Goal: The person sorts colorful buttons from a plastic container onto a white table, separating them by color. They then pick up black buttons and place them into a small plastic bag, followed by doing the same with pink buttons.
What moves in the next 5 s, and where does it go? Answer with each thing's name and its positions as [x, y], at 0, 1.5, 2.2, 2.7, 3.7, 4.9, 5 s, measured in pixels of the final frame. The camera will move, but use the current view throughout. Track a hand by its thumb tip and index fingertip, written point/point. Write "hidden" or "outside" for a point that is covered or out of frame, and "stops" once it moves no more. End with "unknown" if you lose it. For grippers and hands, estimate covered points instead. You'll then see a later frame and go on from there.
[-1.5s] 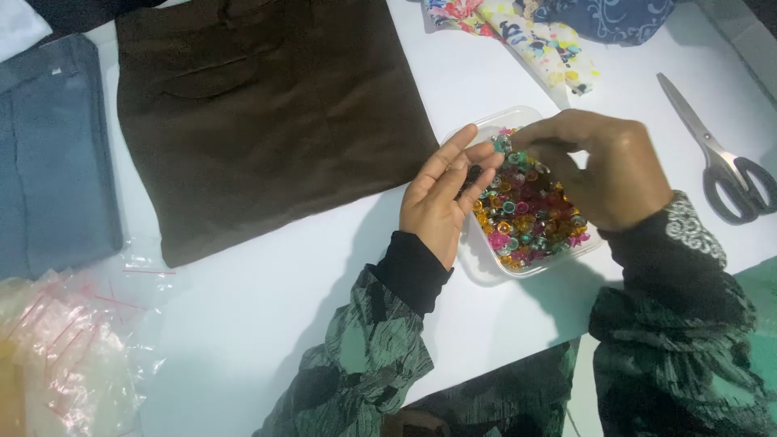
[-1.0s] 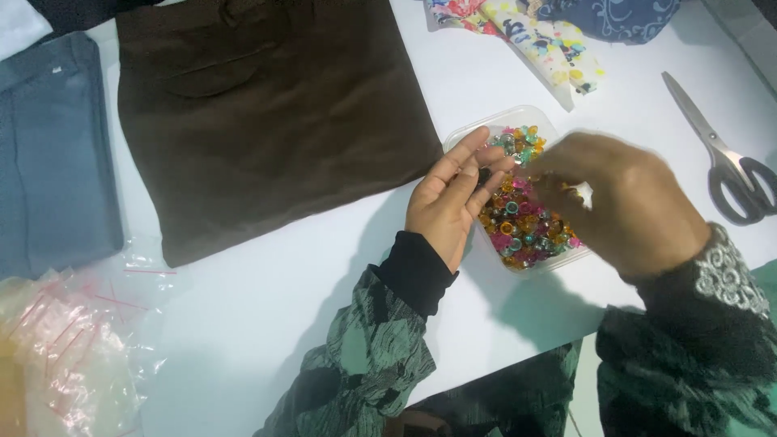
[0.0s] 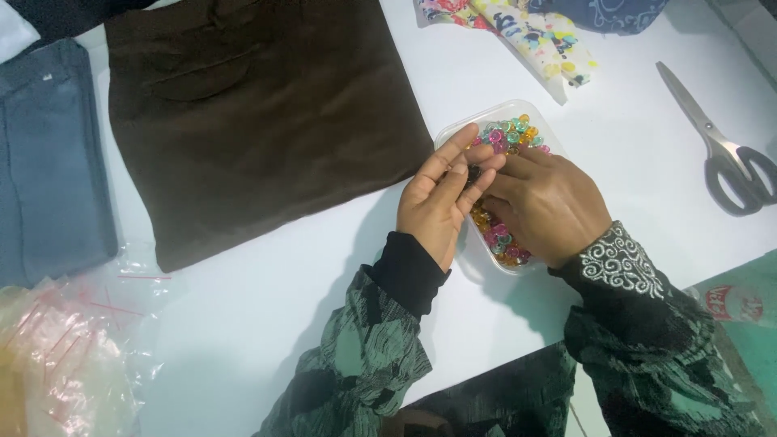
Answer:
bunch of black buttons: [472, 175] [480, 178] [473, 174] [472, 175] [458, 168] stops
left hand: [462, 162]/[475, 132] [471, 167]/[483, 132] [465, 168]/[469, 128] [464, 164]/[472, 132] [453, 163]/[456, 126] stops
right hand: [487, 193]/[482, 188] [501, 160]/[495, 146] [502, 193]/[504, 184] [496, 191]/[500, 190] [484, 180]/[472, 154] [470, 202]/[458, 179] [475, 211]/[469, 192]

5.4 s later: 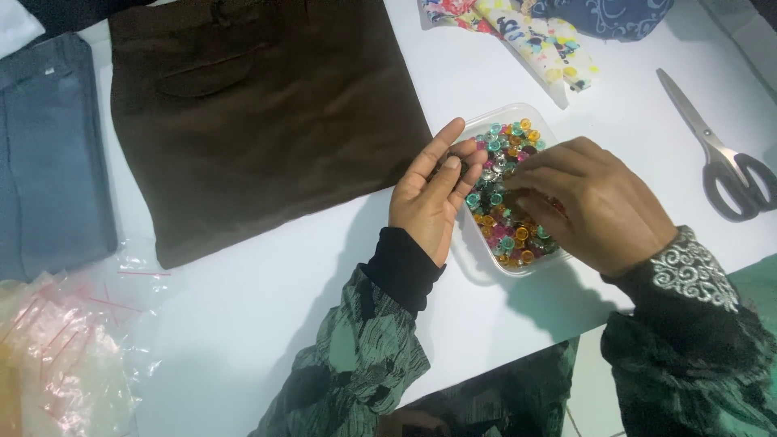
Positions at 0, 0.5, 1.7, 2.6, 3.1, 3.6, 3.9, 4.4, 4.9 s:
right hand: [523, 206]/[513, 187] [500, 163]/[495, 150] [487, 202]/[479, 204] [509, 178]/[499, 152] [543, 195]/[529, 155] [499, 187]/[492, 179] [565, 228]/[539, 218] [530, 195]/[495, 186] [532, 224]/[510, 198]

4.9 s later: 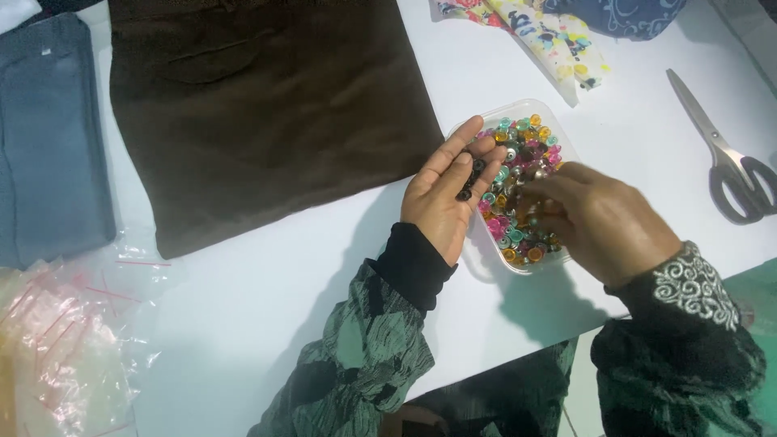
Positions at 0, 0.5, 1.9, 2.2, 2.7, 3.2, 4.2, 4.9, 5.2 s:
bunch of black buttons: [471, 177] [473, 178] [473, 179] [473, 178] [474, 180] [476, 180] hidden [278, 264] [278, 264]
left hand: [467, 158]/[478, 125] [468, 159]/[478, 126] [467, 161]/[479, 128] [467, 161]/[479, 127] [468, 161]/[481, 128] [470, 161]/[483, 128] [293, 258]/[311, 238] [211, 250]/[247, 217] [214, 240]/[249, 212]
right hand: [539, 220]/[518, 194] [545, 176]/[505, 146] [546, 216]/[510, 191] [591, 200]/[545, 189] [567, 189]/[535, 171] [579, 184]/[550, 167] [330, 247]/[313, 241] [287, 277]/[271, 258] [289, 277]/[275, 254]

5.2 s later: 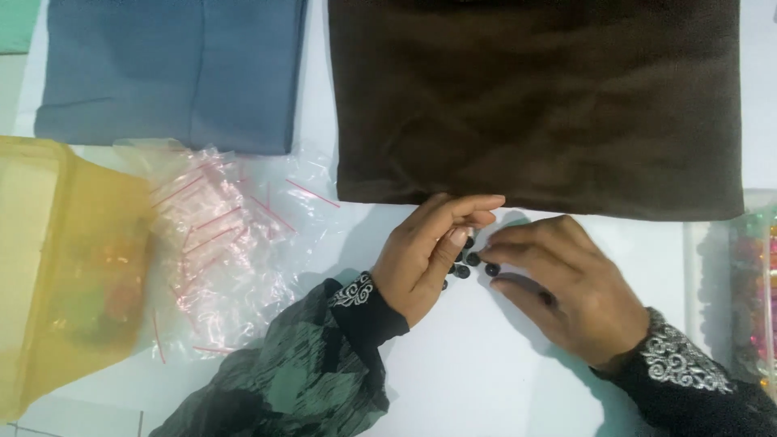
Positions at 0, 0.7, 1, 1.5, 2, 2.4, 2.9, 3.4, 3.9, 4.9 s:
bunch of black buttons: [469, 259] [469, 259] [469, 259] [452, 255] [447, 257] [446, 259] [440, 258] [440, 261] [476, 261] [494, 262]
left hand: [460, 227]/[496, 202] [458, 329]/[496, 212] [455, 303]/[489, 208] [456, 298]/[486, 209] [456, 294]/[484, 207] [454, 294]/[485, 210] [447, 299]/[483, 213] [430, 288]/[467, 206] [455, 273]/[488, 223] [472, 288]/[502, 230]
right hand: [490, 288]/[487, 257] [488, 288]/[483, 266] [528, 269]/[517, 253] [478, 268]/[473, 254] [471, 264]/[462, 249] [475, 260]/[469, 248] [459, 277]/[451, 258] [442, 286]/[440, 261] [482, 287]/[477, 253] [514, 286]/[496, 241]

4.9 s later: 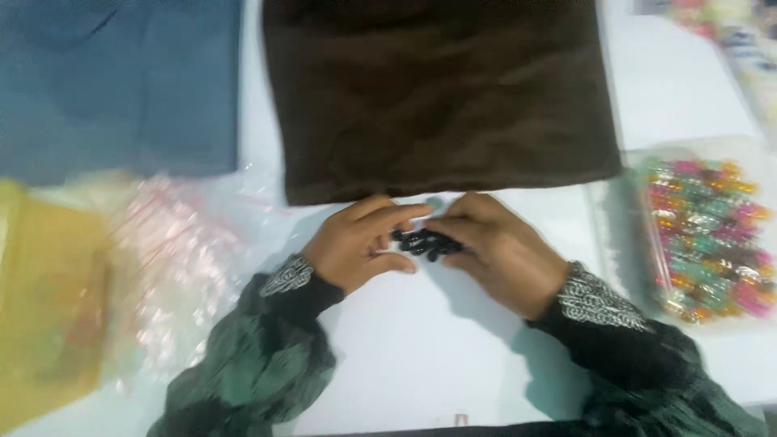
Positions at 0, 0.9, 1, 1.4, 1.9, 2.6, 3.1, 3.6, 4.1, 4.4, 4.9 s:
left hand: [413, 269]/[429, 213] [723, 408]/[743, 379] [752, 399]/[745, 366] [761, 259]/[744, 243] [696, 282]/[709, 288] [698, 297]/[691, 293] [699, 297]/[705, 294] [694, 298]/[685, 291] [693, 295]/[683, 290] [693, 292]/[701, 292] [695, 299]/[683, 292]
right hand: [447, 261]/[424, 223] outside/[748, 348] [772, 359]/[742, 343] outside/[744, 267] outside/[742, 297] [761, 280]/[714, 248] outside [742, 213]/[725, 193] [707, 250]/[702, 230] [767, 204]/[733, 179] [670, 224]/[676, 213]

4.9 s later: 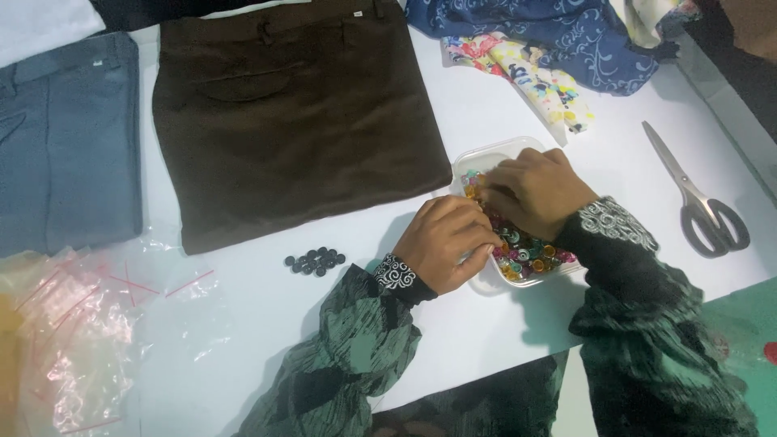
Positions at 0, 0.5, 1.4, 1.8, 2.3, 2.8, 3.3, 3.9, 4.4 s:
right hand: [484, 201]/[490, 193] [551, 232]/[538, 215] [508, 219]/[505, 208] [530, 268]/[518, 240] [540, 201]/[524, 190] [549, 215]/[524, 192] [555, 252]/[545, 240] [551, 179]/[514, 161] [494, 204]/[492, 200]

